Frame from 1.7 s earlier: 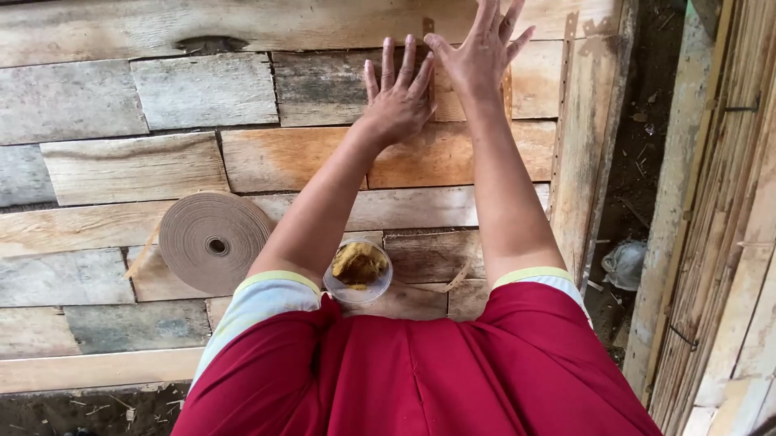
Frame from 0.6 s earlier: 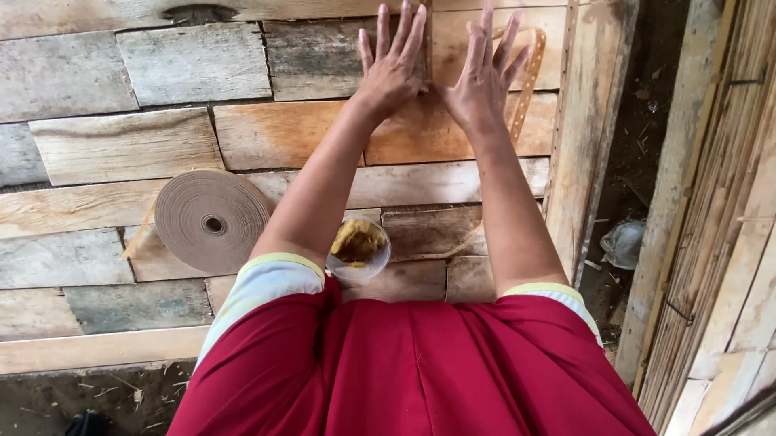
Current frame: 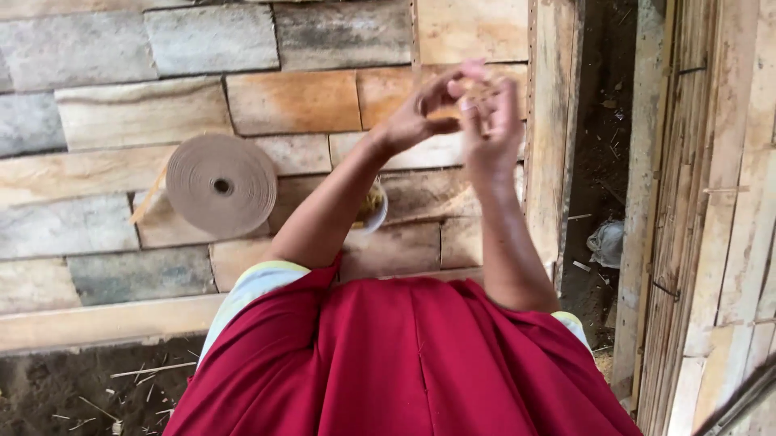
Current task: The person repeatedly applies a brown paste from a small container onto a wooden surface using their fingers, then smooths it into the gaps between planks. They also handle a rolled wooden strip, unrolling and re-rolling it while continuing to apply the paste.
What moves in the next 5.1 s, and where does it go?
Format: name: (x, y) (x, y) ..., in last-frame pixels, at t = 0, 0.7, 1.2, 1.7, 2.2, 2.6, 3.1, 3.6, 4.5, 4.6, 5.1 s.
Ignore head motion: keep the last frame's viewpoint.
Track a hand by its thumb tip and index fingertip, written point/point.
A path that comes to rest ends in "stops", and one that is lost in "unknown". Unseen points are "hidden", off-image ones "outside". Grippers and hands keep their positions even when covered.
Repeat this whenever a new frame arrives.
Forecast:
small clear plastic cup with brown contents: (369, 206) (369, 206) (369, 206) (369, 206) (370, 200) (424, 197) (427, 191) stops
strip of perforated brown paper tape: (480, 92) (381, 206) (354, 217) (351, 210) (209, 325) (292, 252) (360, 237) (358, 140) (363, 127) stops
left hand: (468, 127)/(480, 64) (321, 255)/(323, 274) (325, 244)/(327, 263) (323, 237)/(323, 259) (199, 333)/(242, 338) (288, 271)/(307, 232) (351, 222)/(374, 186) (343, 68)/(343, 67) (346, 58)/(346, 47) (350, 48)/(342, 33) (356, 85)/(360, 54)
right hand: (467, 98)/(469, 74) (454, 186)/(431, 155) (482, 176)/(507, 153) (374, 242)/(333, 210) (371, 245)/(343, 210) (380, 227)/(393, 198) (349, 201)/(359, 192) (359, 142)/(359, 149) (363, 130)/(360, 135) stops

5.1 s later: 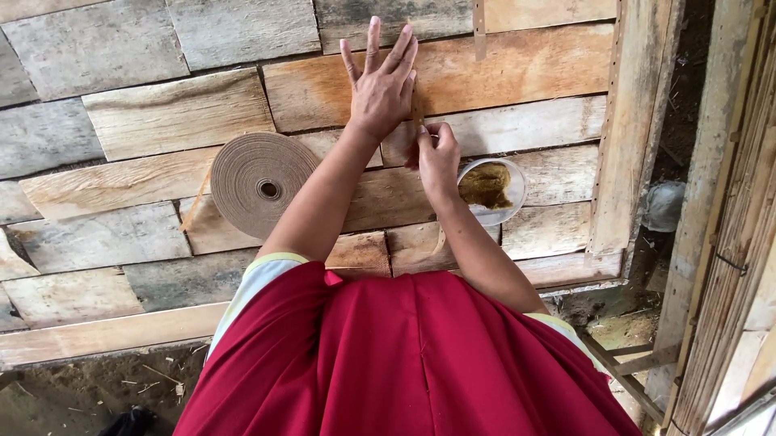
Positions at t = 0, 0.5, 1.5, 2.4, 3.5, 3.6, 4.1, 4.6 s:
strip of perforated brown paper tape: (422, 128) (421, 132) (429, 152) (395, 194) (410, 187) (409, 188) (462, 201) (522, 216)
left hand: (413, 73)/(417, 36) (414, 75)/(416, 38) (433, 135)/(416, 38) (429, 128)/(406, 31) (409, 138)/(421, 40) (404, 126)/(420, 33) (526, 192)/(514, 199) (461, 249)/(456, 263)
right hand: (422, 127)/(420, 135) (420, 132)/(418, 138) (422, 134)/(417, 136) (415, 11)/outside (417, 145)/(430, 64) (411, 147)/(434, 60) (569, 179)/(576, 172) (638, 157)/(640, 156)

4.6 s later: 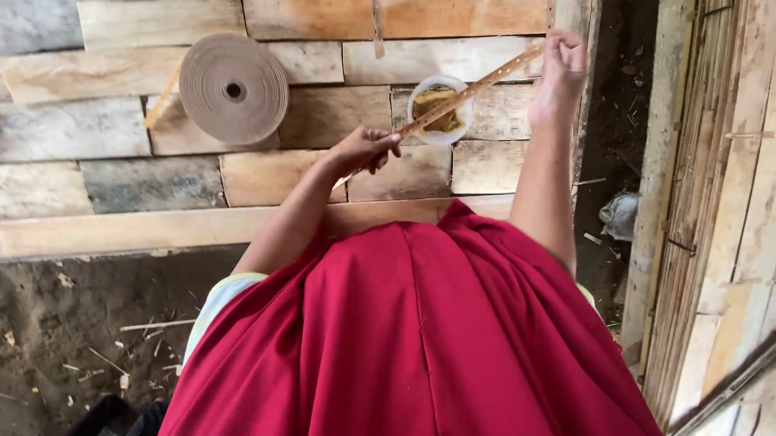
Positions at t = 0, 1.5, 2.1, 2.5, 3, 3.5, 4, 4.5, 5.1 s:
strip of perforated brown paper tape: (455, 102) (351, 112) (337, 117) (341, 100) (342, 100) (340, 99) (344, 112) (344, 116) (333, 129)
left hand: (401, 137)/(397, 156) (364, 160)/(371, 134) (330, 61)/(337, 60) (337, 28)/(338, 24) (337, 33)/(337, 27) (327, 19)/(331, 16) (343, 66)/(345, 31) (353, 97)/(344, 33) (349, 98)/(342, 31)
right hand: (549, 42)/(549, 37) (362, 83)/(327, 115) (335, 131)/(330, 139) (340, 114)/(335, 123) (338, 112)/(333, 120) (340, 114)/(335, 121) (340, 114)/(337, 126) (336, 112)/(333, 124) (316, 98)/(310, 110)

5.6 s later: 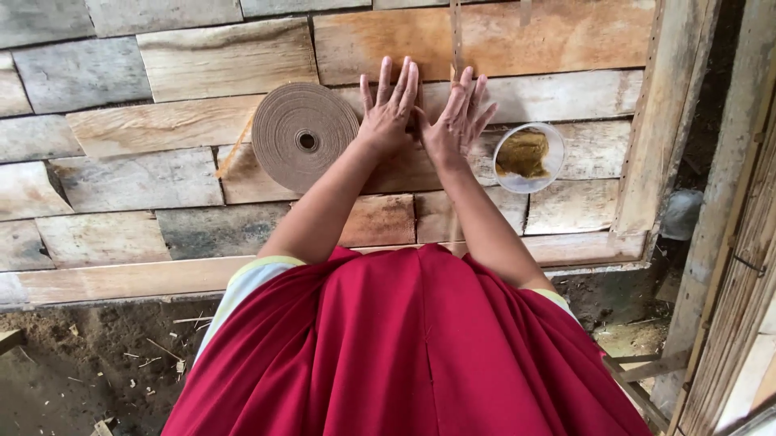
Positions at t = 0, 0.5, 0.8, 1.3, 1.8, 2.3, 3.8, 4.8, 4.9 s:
strip of perforated brown paper tape: (456, 218) (457, 25) (460, 217) (459, 188) (552, 179) (543, 161) (599, 219) (541, 190) (547, 200)
left hand: (400, 119)/(414, 66) (424, 140)/(412, 66) (418, 132)/(420, 70) (462, 181)/(484, 115) (497, 197)/(493, 216) (494, 179)/(498, 189) (499, 209)/(498, 189) (474, 188)/(479, 167) (489, 179)/(487, 171)
right hand: (410, 104)/(468, 79) (455, 71)/(475, 19) (451, 105)/(444, 84) (492, 146)/(491, 137) (639, 146)/(646, 136) (519, 208)/(511, 171) (604, 176)/(601, 179) (544, 173)/(541, 180) (547, 184)/(541, 181)

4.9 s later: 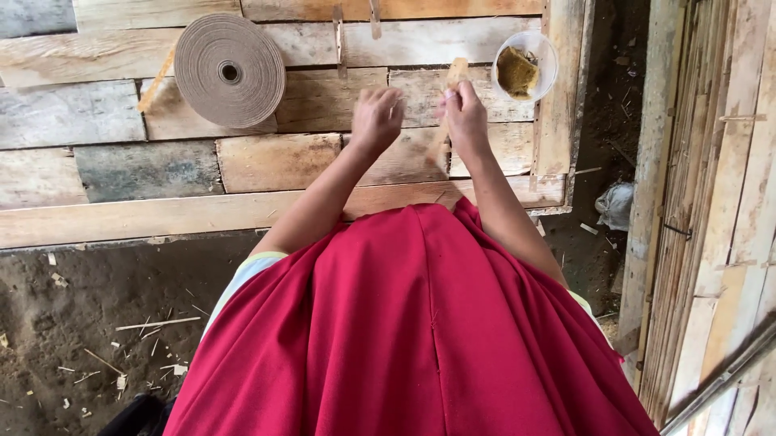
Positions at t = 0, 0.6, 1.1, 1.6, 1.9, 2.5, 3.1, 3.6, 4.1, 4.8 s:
strip of perforated brown paper tape: (450, 111) (402, 112) (394, 113) (393, 111) (390, 112) (389, 123) (392, 134) (399, 136) (405, 148) hidden
left hand: (402, 102)/(401, 96) (398, 53)/(400, 52) (382, 55)/(383, 44) (386, 52)/(383, 50) (382, 40)/(379, 32) (390, 84)/(392, 55) (395, 110)/(392, 56) (399, 139)/(390, 57) (362, 117)/(387, 58) (389, 126)/(385, 55)
right hand: (447, 92)/(443, 92) (401, 136)/(405, 148) (391, 130)/(395, 149) (389, 126)/(390, 144) (393, 139)/(387, 146) (386, 129)/(382, 144) (386, 135)/(383, 149) (389, 137)/(380, 145) (370, 129)/(372, 138) (381, 60)/(425, 22)

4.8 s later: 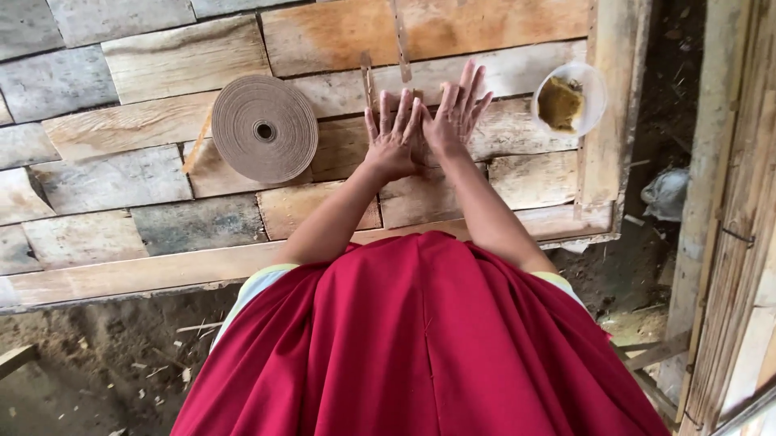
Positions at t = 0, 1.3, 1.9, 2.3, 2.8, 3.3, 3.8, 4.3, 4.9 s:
strip of perforated brown paper tape: hidden hidden (581, 158) (579, 88) (588, 43) (610, 77) (586, 98) (581, 119) (611, 139)
left hand: (424, 169)/(417, 101) (418, 173)/(435, 111) (601, 128)/(611, 94) (567, 91)/(566, 84) (557, 19)/(563, 36) (616, 58)/(583, 7) (520, 99)/(568, 19) (536, 145)/(577, 106) (488, 177)/(500, 165)
right hand: (412, 100)/(458, 65) (432, 197)/(449, 172) (644, 108)/(717, 76) (535, 136)/(566, 96) (546, 136)/(548, 99) (613, 116)/(602, 101) (590, 129)/(586, 134) (589, 137)/(584, 142) (601, 171)/(594, 178)

